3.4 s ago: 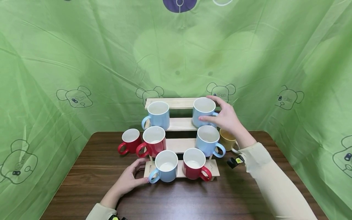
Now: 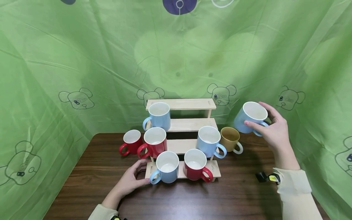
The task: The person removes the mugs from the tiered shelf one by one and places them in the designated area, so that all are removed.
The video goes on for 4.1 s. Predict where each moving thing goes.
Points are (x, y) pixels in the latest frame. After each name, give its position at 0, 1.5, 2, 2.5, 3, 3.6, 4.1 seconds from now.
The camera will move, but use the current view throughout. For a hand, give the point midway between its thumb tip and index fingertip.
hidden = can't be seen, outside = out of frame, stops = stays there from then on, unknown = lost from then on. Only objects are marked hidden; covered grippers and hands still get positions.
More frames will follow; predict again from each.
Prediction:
light blue mug: (251, 117) (254, 129) (252, 134) (251, 137) stops
right hand: (254, 113) (257, 124) (253, 129) (252, 133) (250, 134) stops

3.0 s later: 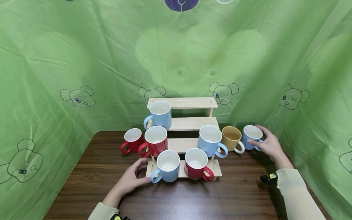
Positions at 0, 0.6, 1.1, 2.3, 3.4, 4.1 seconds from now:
right hand: (252, 133) (252, 135) (252, 135) (250, 133) (231, 154) (218, 166)

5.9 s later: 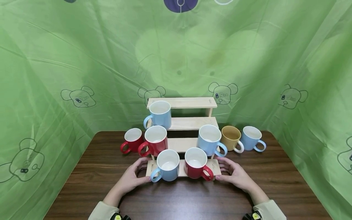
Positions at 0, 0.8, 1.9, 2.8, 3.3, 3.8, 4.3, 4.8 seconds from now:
left hand: (150, 170) (150, 170) (121, 139) (136, 108) (146, 106) (155, 107) (158, 109) (161, 110)

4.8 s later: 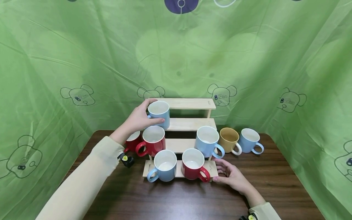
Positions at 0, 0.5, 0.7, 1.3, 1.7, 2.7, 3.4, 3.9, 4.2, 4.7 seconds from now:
light blue mug: (159, 114) (159, 114) (159, 114) (158, 113) (157, 112) (149, 104) (134, 105) (127, 108) (121, 112) (113, 119)
left hand: (159, 110) (159, 110) (159, 110) (158, 108) (157, 107) (147, 98) (133, 100) (126, 104) (119, 107) (111, 114)

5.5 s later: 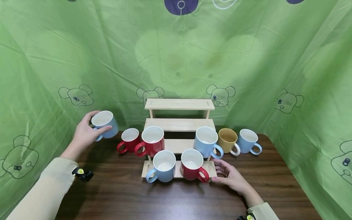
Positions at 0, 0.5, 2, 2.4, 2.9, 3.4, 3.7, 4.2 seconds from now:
light blue mug: (105, 124) (105, 127) (110, 136) stops
left hand: (102, 119) (103, 122) (107, 132) stops

